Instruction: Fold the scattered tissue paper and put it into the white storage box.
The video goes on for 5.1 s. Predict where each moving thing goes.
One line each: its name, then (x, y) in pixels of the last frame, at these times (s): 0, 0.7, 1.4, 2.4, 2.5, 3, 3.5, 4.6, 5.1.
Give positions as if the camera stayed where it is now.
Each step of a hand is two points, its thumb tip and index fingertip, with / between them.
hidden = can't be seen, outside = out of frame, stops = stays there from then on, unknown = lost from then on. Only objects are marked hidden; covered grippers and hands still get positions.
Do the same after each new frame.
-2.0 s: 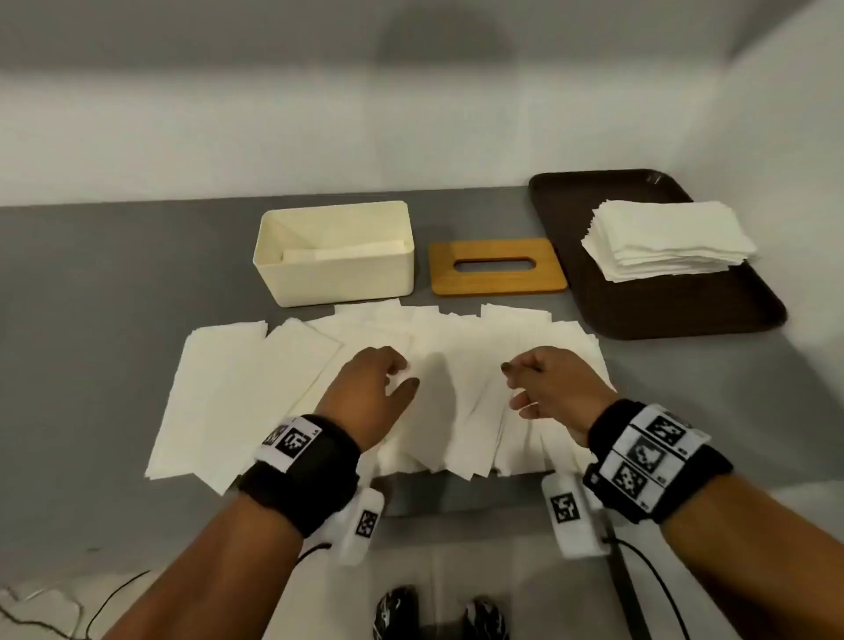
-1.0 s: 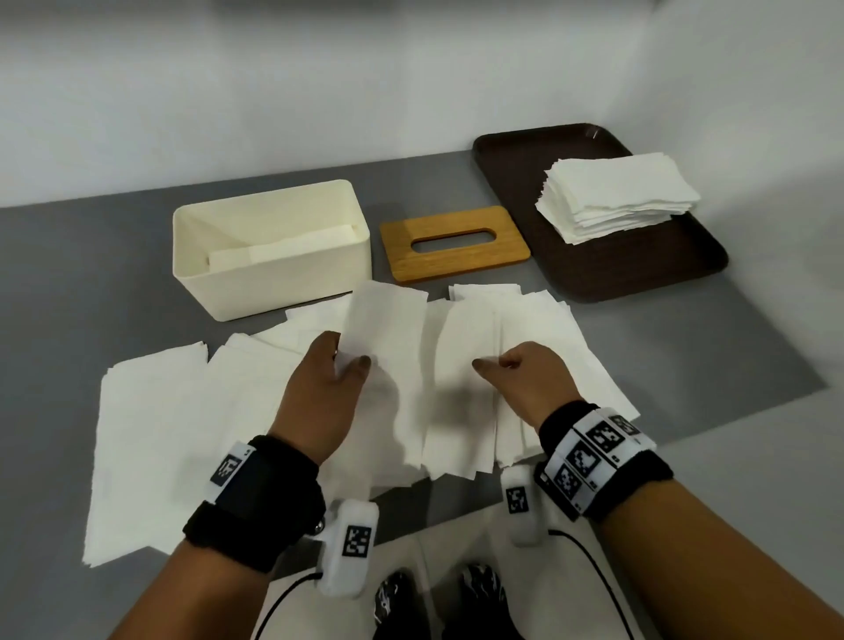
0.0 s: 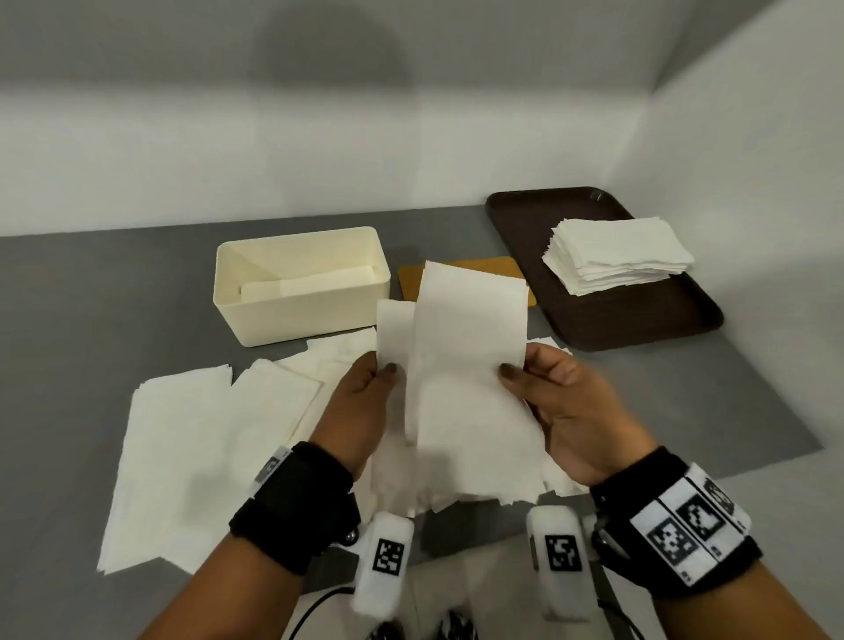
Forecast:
white tissue bunch: (455, 389) (461, 386) (447, 398) (495, 395) (483, 398) (453, 393) (456, 390) (422, 376) (325, 364)
left hand: (393, 365)/(414, 368) (433, 369)/(441, 357) (436, 377)/(427, 346) (470, 372)/(473, 351) (461, 377)/(465, 354) (431, 371)/(435, 347) (436, 371)/(437, 347) (395, 342)/(393, 328) (307, 316)/(336, 310)
right hand: (501, 374)/(485, 356) (501, 356)/(483, 364) (557, 406)/(584, 406) (512, 381)/(520, 388) (536, 371)/(541, 377) (541, 406)/(565, 391) (559, 401)/(574, 383) (426, 350)/(424, 346) (340, 310)/(344, 312)

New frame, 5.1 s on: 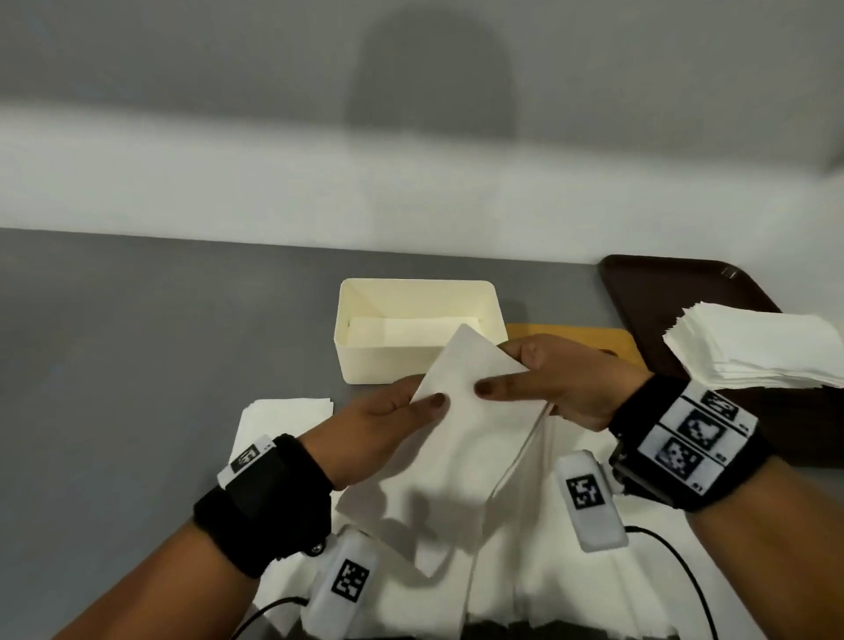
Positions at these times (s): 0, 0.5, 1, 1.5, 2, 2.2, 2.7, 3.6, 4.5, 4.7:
white tissue bunch: (448, 442) (434, 315) (421, 312) (422, 331) (422, 331) (422, 331) (422, 331) (422, 331) (422, 331) hidden
white tissue bunch: (422, 522) (422, 522) (422, 522) (422, 522) (422, 522) (422, 522) (422, 522) (421, 527) (465, 338) (449, 295)
white folded tissue: (339, 499) (339, 499) (339, 499) (339, 499) (339, 499) (339, 499) (339, 499) (305, 442) (270, 424) (267, 396)
left hand: (441, 389)/(466, 383) (347, 308)/(341, 308) (338, 325)/(336, 324) (323, 377)/(317, 383) (322, 454)/(315, 453) (323, 447)/(319, 457) (328, 435)/(321, 438) (302, 430)/(310, 415) (260, 407)/(270, 394) (257, 385)/(259, 357)
right hand: (475, 388)/(469, 383) (506, 310)/(503, 302) (462, 314)/(462, 308) (477, 325)/(492, 314) (464, 463)/(469, 451) (461, 460)/(466, 452) (382, 456)/(412, 441) (444, 472)/(468, 433) (528, 315)/(530, 307) (503, 294)/(513, 288)

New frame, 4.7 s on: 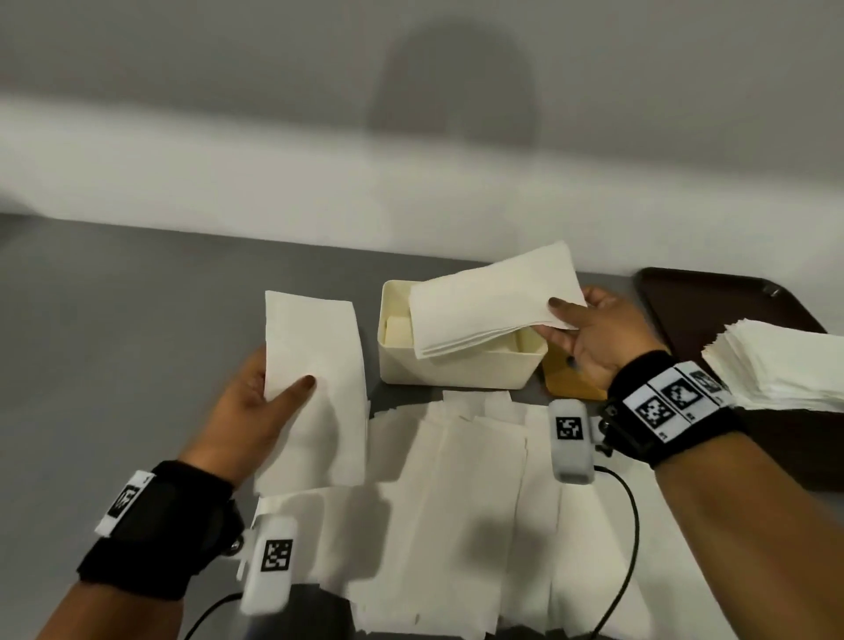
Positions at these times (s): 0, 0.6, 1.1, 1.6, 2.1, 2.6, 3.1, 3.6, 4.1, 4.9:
white tissue bunch: (496, 301) (466, 331) (472, 335) (479, 340) hidden hidden hidden hidden hidden hidden
white folded tissue: (316, 391) (319, 369) (430, 385) (482, 295) (471, 323) (464, 329) stops
white tissue bunch: hidden hidden hidden hidden hidden (461, 515) (461, 515) (458, 512) (421, 485) (430, 466)
left hand: (309, 379)/(311, 352) (310, 354)/(313, 325) (433, 369)/(452, 345) (372, 310)/(366, 309) (376, 326)/(373, 326) (412, 424)/(405, 434) (459, 505)/(422, 473) (446, 480)/(433, 487) (404, 494)/(404, 474) (404, 450)/(410, 432)
right hand: (549, 302)/(559, 297) (490, 313)/(509, 309) (471, 336)/(464, 327) (541, 282)/(538, 276) (497, 310)/(507, 308) (536, 398)/(549, 403) (542, 483)/(564, 479) (527, 486)/(567, 506) (589, 449)/(588, 431) (462, 426)/(462, 420)

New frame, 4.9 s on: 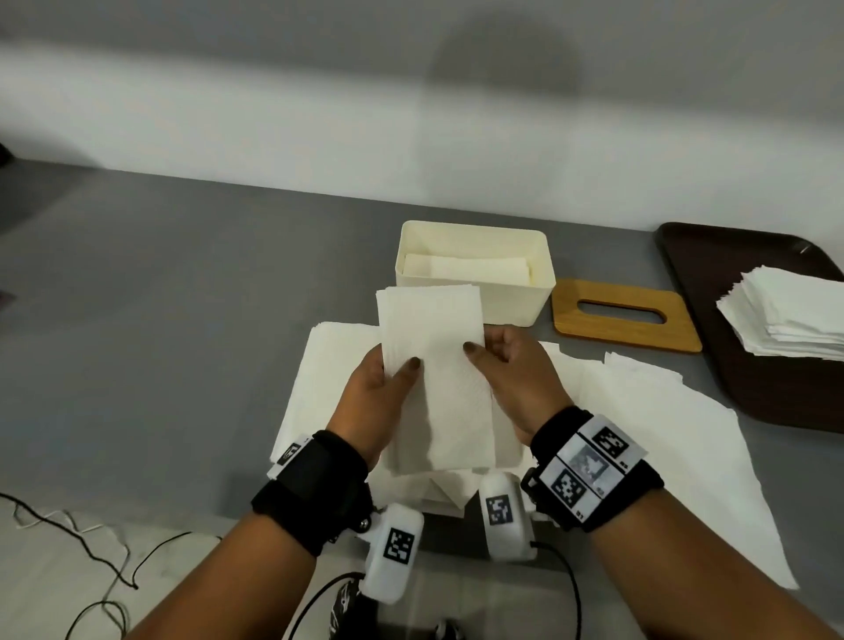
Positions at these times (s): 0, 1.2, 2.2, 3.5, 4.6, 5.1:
white tissue bunch: (438, 377) (460, 302) (473, 269) stops
white tissue bunch: hidden (406, 421) (406, 421) (415, 397) (379, 349) (422, 368)
left hand: (414, 355)/(421, 344) (385, 269)/(380, 261) (392, 278)/(391, 282) (407, 362)/(406, 368) (350, 316)/(373, 314) (384, 310)/(409, 321)
right hand: (467, 340)/(469, 337) (519, 306)/(516, 287) (523, 247)/(540, 242) (476, 386)/(468, 395) (485, 293)/(478, 293) (439, 342)/(462, 375)

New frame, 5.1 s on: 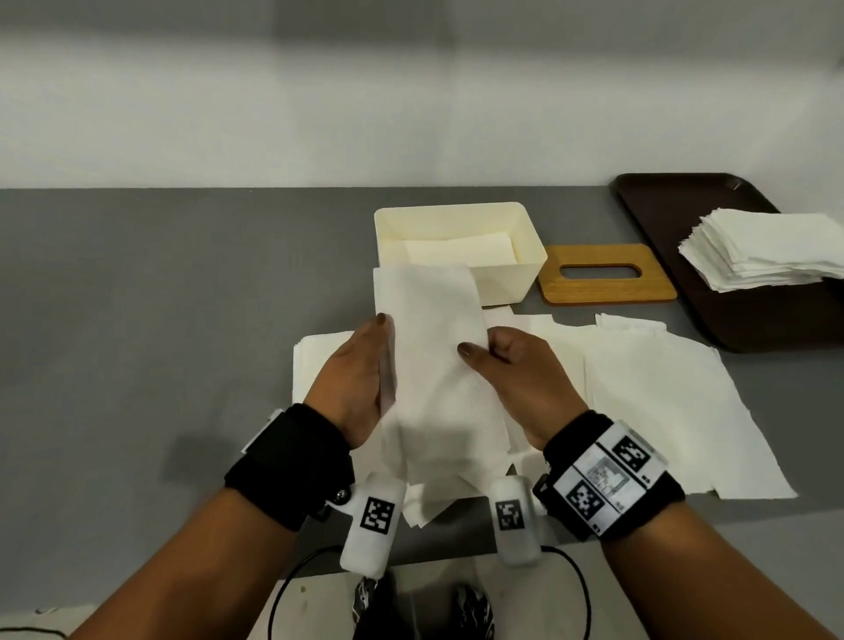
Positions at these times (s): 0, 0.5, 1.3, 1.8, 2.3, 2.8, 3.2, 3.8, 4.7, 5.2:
white tissue bunch: (438, 372) (485, 373) (527, 376) (516, 380) (519, 384) (519, 385) (524, 388) (602, 375) (536, 394) (540, 396)
left hand: (387, 318)/(412, 324) (473, 347)/(481, 340) (517, 349)/(524, 333) (502, 353)/(511, 339) (507, 355)/(514, 341) (506, 357)/(512, 343) (512, 362)/(518, 347) (537, 345)/(553, 337) (525, 361)/(533, 342) (522, 358)/(540, 343)
right hand: (456, 343)/(485, 373) (528, 351)/(532, 373) (666, 394)/(706, 410) (689, 391)/(681, 396) (675, 377)/(682, 384) (684, 379)/(693, 383) (701, 377)/(707, 379) (687, 338)/(703, 338) (604, 396)/(643, 392) (666, 381)/(693, 394)

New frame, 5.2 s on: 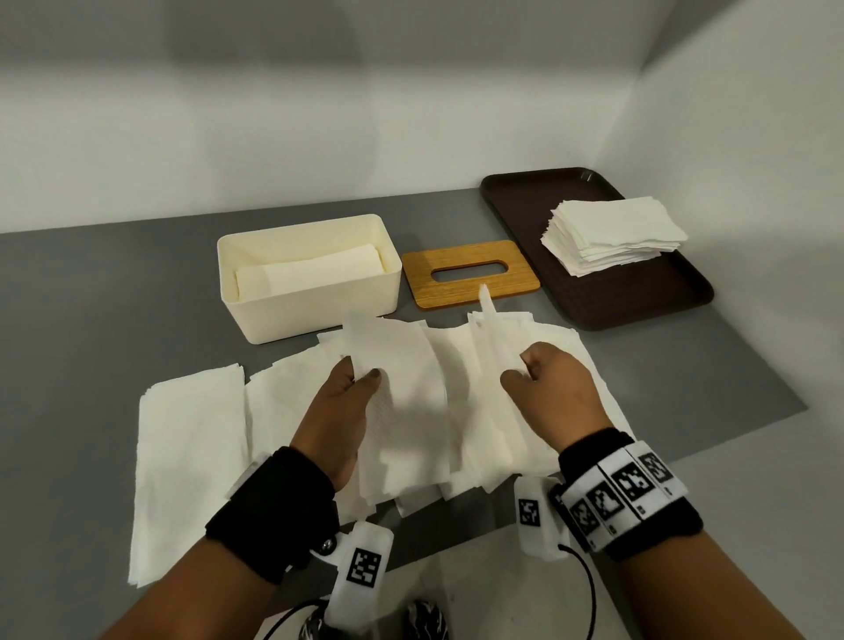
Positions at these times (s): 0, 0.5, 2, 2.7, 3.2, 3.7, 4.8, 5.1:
white tissue bunch: (400, 406) (398, 381) (303, 289) (315, 262) (322, 267) stops
left hand: (376, 372)/(392, 354) (367, 349)/(407, 354) (223, 304)/(224, 298) (230, 290)/(226, 287) (295, 283)/(288, 271) (441, 388)/(424, 376) (446, 378)/(430, 362) (433, 383)/(451, 379)
right hand: (513, 371)/(532, 380) (386, 390)/(394, 392) (370, 298)/(362, 279) (351, 246)/(354, 242) (445, 256)/(456, 253) (493, 384)/(510, 370) (515, 388)/(508, 395) (520, 377)/(523, 394)

